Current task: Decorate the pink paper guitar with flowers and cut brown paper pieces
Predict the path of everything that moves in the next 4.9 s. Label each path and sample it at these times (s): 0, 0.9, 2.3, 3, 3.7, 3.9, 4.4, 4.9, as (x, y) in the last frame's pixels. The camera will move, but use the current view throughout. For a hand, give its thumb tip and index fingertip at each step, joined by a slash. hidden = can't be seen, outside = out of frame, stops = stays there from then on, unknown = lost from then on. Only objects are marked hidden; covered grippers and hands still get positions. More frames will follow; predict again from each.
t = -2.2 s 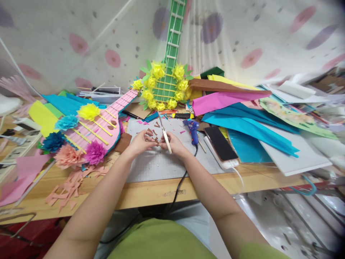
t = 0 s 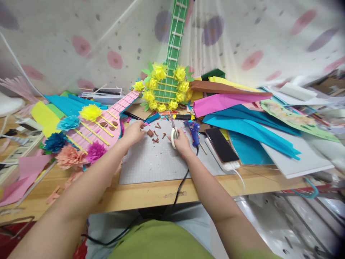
white-handled scissors: (174, 131) (176, 130) (174, 130) (176, 130) (162, 142) stops
small brown paper piece: (150, 133) (162, 137) (159, 136) (161, 137) (147, 131) (148, 130) (149, 132) (149, 133)
left hand: (145, 131)/(146, 127) (162, 137)/(157, 135) (157, 137)/(158, 135) (160, 137)/(158, 134) (148, 130)/(146, 132) (148, 129)/(146, 132) (150, 131)/(147, 134) (149, 131)/(145, 135)
right hand: (169, 138)/(174, 135) (163, 136)/(171, 133) (163, 137)/(171, 133) (163, 137)/(170, 133) (158, 150)/(164, 149) (157, 149)/(165, 150) (155, 147)/(160, 147) (155, 148)/(162, 148)

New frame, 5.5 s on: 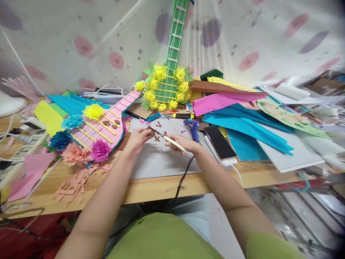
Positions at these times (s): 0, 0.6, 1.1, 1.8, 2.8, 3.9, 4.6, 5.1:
white-handled scissors: (166, 137) (171, 140) (171, 134) (170, 127) hidden (156, 139) (162, 141) (164, 138)
small brown paper piece: (150, 131) (153, 136) (156, 136) (158, 133) (147, 132) (144, 132) (147, 133) (147, 134)
left hand: (152, 130)/(149, 131) (155, 135)/(154, 136) (156, 137)/(155, 137) (156, 134)/(156, 134) (149, 130)/(146, 132) (144, 131)/(142, 132) (149, 132)/(145, 135) (149, 133)/(145, 136)
right hand: (162, 147)/(169, 144) (169, 148)/(174, 146) (168, 139)/(171, 142) (158, 132)/(165, 131) unknown

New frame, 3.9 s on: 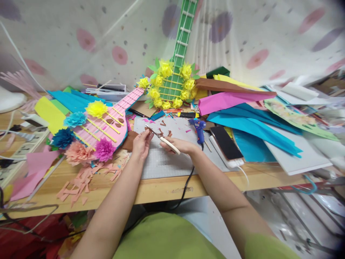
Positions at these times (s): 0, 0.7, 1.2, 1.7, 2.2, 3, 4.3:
white-handled scissors: (162, 139) (168, 140) (171, 138) (171, 141) (170, 141) (173, 139) (171, 137)
small brown paper piece: (149, 131) (152, 132) (153, 133) (158, 135) stops
left hand: (149, 130)/(148, 131) (154, 131)/(150, 134) (155, 132)/(151, 135) (160, 136)/(156, 137) (160, 137)/(158, 137) (161, 137)/(157, 139) (160, 135)/(157, 137)
right hand: (158, 146)/(164, 146) (164, 147)/(172, 146) (169, 146)/(174, 146) (169, 149)/(176, 150) (169, 149)/(174, 148) (172, 146)/(177, 146) (168, 145)/(173, 143)

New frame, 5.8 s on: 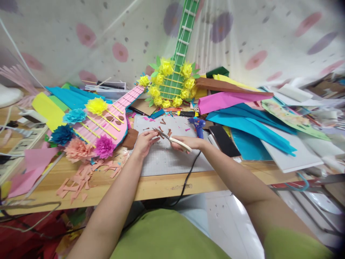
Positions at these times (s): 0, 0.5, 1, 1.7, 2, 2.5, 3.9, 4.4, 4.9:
white-handled scissors: (171, 139) (168, 138) (172, 134) (168, 122) (168, 123) (170, 136) (167, 128) stops
right hand: (170, 147)/(176, 147) (167, 147)/(171, 144) (170, 143)/(175, 141) (159, 135)/(165, 128) (159, 136)/(164, 129) (169, 145)/(173, 139) (158, 131)/(159, 132) (158, 130)/(162, 130) (156, 131)/(162, 127)

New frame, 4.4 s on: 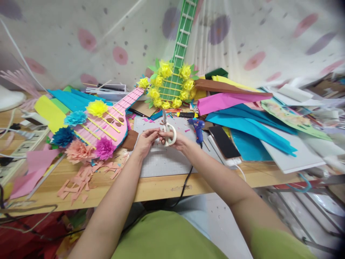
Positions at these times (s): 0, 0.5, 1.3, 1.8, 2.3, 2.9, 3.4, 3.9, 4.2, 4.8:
white-handled scissors: (167, 129) (165, 129) (169, 138) (167, 138) (172, 138) (173, 140) (175, 129) (170, 127) (167, 128) (166, 133)
left hand: (158, 132)/(157, 131) (157, 130)/(155, 132) (155, 131)/(153, 131) (155, 131)/(153, 131) (160, 135)/(157, 134) (162, 138)/(159, 137) (160, 135)/(159, 135) (157, 131)/(159, 133) (163, 137)/(161, 138) (155, 131)/(153, 133)
right hand: (158, 131)/(161, 131) (156, 132)/(162, 128) (166, 147)/(171, 141) (165, 146)/(170, 141) (170, 146)/(175, 142) (171, 148)/(178, 144) (166, 137)/(172, 136) (158, 137)/(167, 132) (159, 140)/(166, 133) (160, 138)/(166, 138)

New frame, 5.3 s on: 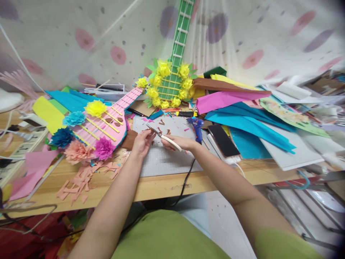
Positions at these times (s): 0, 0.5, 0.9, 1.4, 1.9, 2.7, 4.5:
white-handled scissors: (163, 137) (162, 136) (168, 135) (168, 127) (185, 123) (184, 126) (171, 131)
small brown paper piece: (152, 132) (152, 132) (154, 133) (161, 135) (173, 129) (173, 130) (113, 118)
bunch of brown paper scraps: (163, 132) (163, 132) (163, 132) (161, 126) (159, 122) (143, 154) hidden
left hand: (152, 130)/(150, 131) (152, 130)/(150, 131) (158, 133)/(155, 135) (161, 137)/(159, 136) (169, 129)/(163, 120) (143, 153)/(136, 155) (117, 121)/(112, 117)
right hand: (159, 145)/(167, 145) (159, 144)/(166, 145) (164, 143)/(170, 142) (162, 137)/(166, 131) (174, 129)/(181, 127) (175, 131)/(180, 128) (165, 137)/(169, 134)

